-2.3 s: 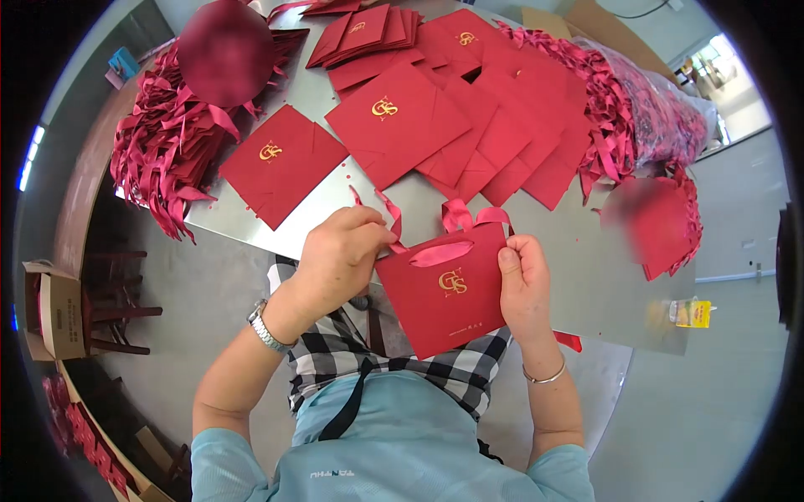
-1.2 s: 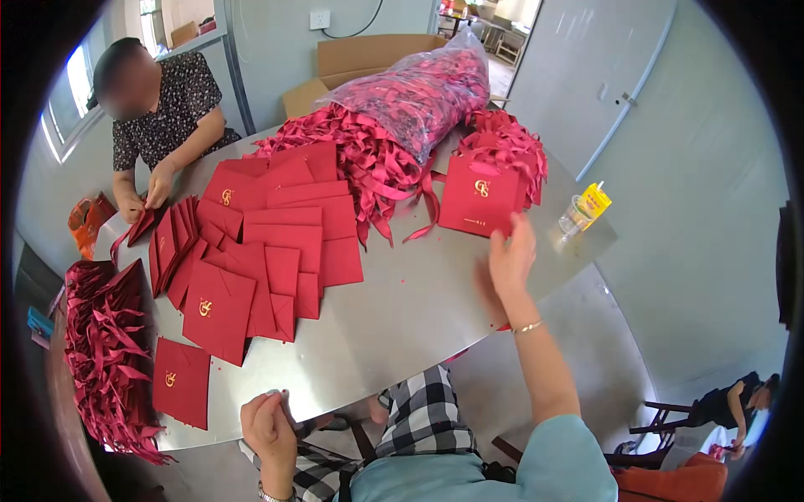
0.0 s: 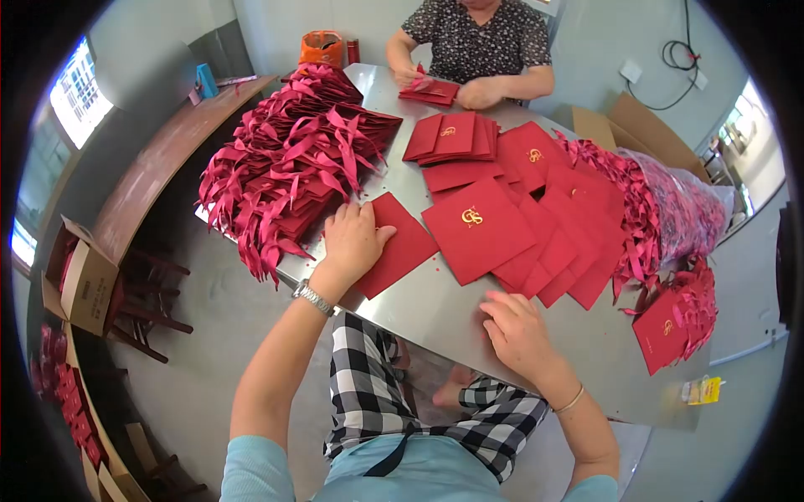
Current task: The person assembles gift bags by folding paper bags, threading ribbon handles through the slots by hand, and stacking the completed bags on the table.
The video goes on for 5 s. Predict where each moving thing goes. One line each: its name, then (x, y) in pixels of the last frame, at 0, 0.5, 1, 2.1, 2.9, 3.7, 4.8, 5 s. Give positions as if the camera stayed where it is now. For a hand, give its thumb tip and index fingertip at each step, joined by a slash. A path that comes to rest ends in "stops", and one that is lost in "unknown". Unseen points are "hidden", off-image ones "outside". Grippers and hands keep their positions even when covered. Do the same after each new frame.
red paper bag with gold logo: (389, 245) (366, 247) (509, 323) (486, 328) (490, 338) (487, 342) (482, 352) (481, 350)
pink satin ribbon: hidden hidden (627, 283) (534, 360) (528, 358) (522, 364) (520, 369) (514, 356)
left hand: (386, 230)/(368, 208) (354, 221)/(337, 193) (527, 304)/(538, 275) (502, 293)/(504, 281) (496, 301)/(502, 294) (495, 302)/(500, 296) (503, 301)/(506, 303) (490, 302)/(494, 299)
right hand: (489, 325)/(487, 308) (544, 333)/(545, 320) (622, 301)/(620, 292) (526, 295)/(528, 289) (518, 301)/(522, 300) (511, 301)/(517, 304) (505, 316)/(517, 298) (500, 324)/(514, 285)

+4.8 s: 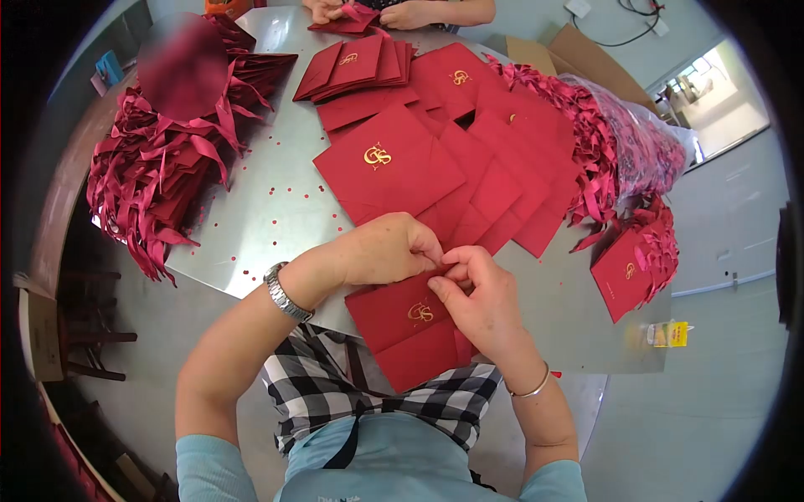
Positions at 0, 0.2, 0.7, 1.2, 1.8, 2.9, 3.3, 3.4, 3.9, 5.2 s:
red paper bag with gold logo: (412, 326) (411, 322) (408, 322) (423, 318) (444, 292) (431, 300) (429, 301) (428, 301) (419, 307) (432, 307)
pink satin ribbon: (462, 345) (453, 328) (423, 276) (433, 287) (458, 293) (448, 258) (455, 261) stops
left hand: (429, 263)/(434, 263) (413, 263)/(417, 260) (319, 226)/(324, 197) (376, 302)/(368, 286) (403, 264)/(401, 245) (386, 279)/(386, 262) (383, 279)/(385, 271) (380, 280)/(384, 274) (374, 283)/(378, 276) (383, 278)/(391, 273)
right hand: (433, 282)/(447, 256) (428, 291)/(442, 239) (431, 294)/(429, 247) (488, 319)/(498, 289) (460, 385)/(457, 368) (405, 291)/(413, 283) (408, 293)/(415, 283) (408, 293)/(413, 283) (396, 288)/(402, 285) (401, 301)/(417, 274)

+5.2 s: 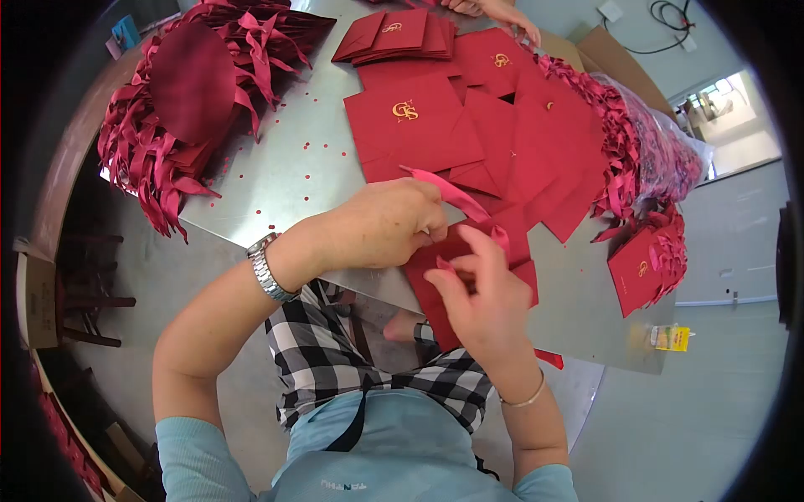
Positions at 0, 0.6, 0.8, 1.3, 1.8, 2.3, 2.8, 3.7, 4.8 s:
red paper bag with gold logo: (471, 276) (448, 264) (449, 263) (454, 266) (478, 298) (493, 315) (497, 247) (456, 245) (467, 219)
pink satin ribbon: (495, 236) (446, 244) (437, 221) (449, 218) (482, 202) (491, 251) (505, 174) (485, 150) (438, 190)
pink satin ribbon: hidden hidden hidden (608, 234) (608, 234) (608, 234) (623, 229) (561, 302) (545, 235)
left hand: (423, 242)/(432, 238) (361, 182)/(369, 175) (340, 142)/(349, 134) (439, 223)/(436, 208) (479, 262)/(476, 254) (484, 291)/(480, 284) (436, 203)/(456, 200) (430, 173)/(441, 132) (446, 254)/(488, 275)
right hand: (445, 266)/(464, 239) (486, 255)/(492, 230) (484, 256)/(492, 230) (486, 257)/(491, 233) (500, 224)/(505, 224) (521, 227)/(506, 235) (602, 251)/(603, 247) (470, 253)/(474, 249) (579, 266)/(594, 256)

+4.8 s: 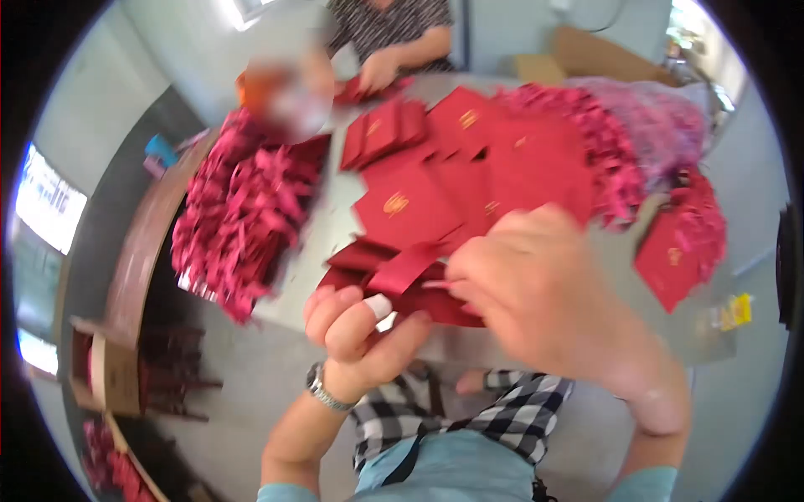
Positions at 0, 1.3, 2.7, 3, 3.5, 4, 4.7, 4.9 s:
red paper bag with gold logo: (408, 286) (449, 298) (456, 328) (454, 329) (453, 335) (458, 344) (456, 333) (453, 332)
pink satin ribbon: (404, 267) (459, 252) stops
pink satin ribbon: (440, 285) (478, 339) (455, 280) (450, 278) (489, 349) (490, 316) (459, 308) (454, 304)
left hand: (405, 312)/(425, 320) (435, 274)/(443, 257) (443, 289)/(444, 274) (443, 288)/(447, 267) (444, 290)/(457, 275) (454, 300)/(461, 293) (389, 272)/(390, 269) (384, 265)/(383, 262)
right hand: (468, 300)/(478, 289) (482, 282)/(481, 273) (452, 281)/(457, 279) (453, 280)/(455, 277) (458, 289)/(466, 275) (465, 310)/(469, 284) (464, 323)/(466, 304) (461, 323)/(465, 308)

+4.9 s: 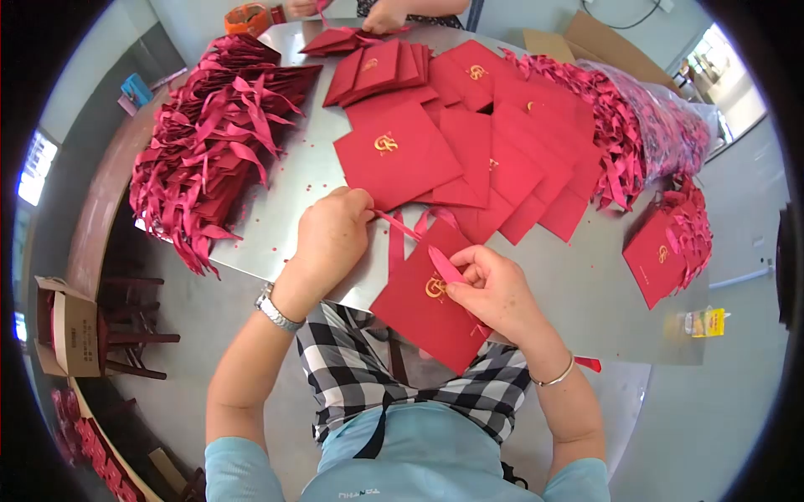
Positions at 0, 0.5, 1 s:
red paper bag with gold logo: (437, 295) (421, 273) (421, 273)
pink satin ribbon: (442, 264) (457, 254) (477, 254)
left hand: (367, 211)/(365, 208) (354, 186)/(354, 184) (355, 188)/(353, 183)
right hand: (450, 287)/(454, 269) (507, 300)/(510, 301) (591, 344)/(592, 296)

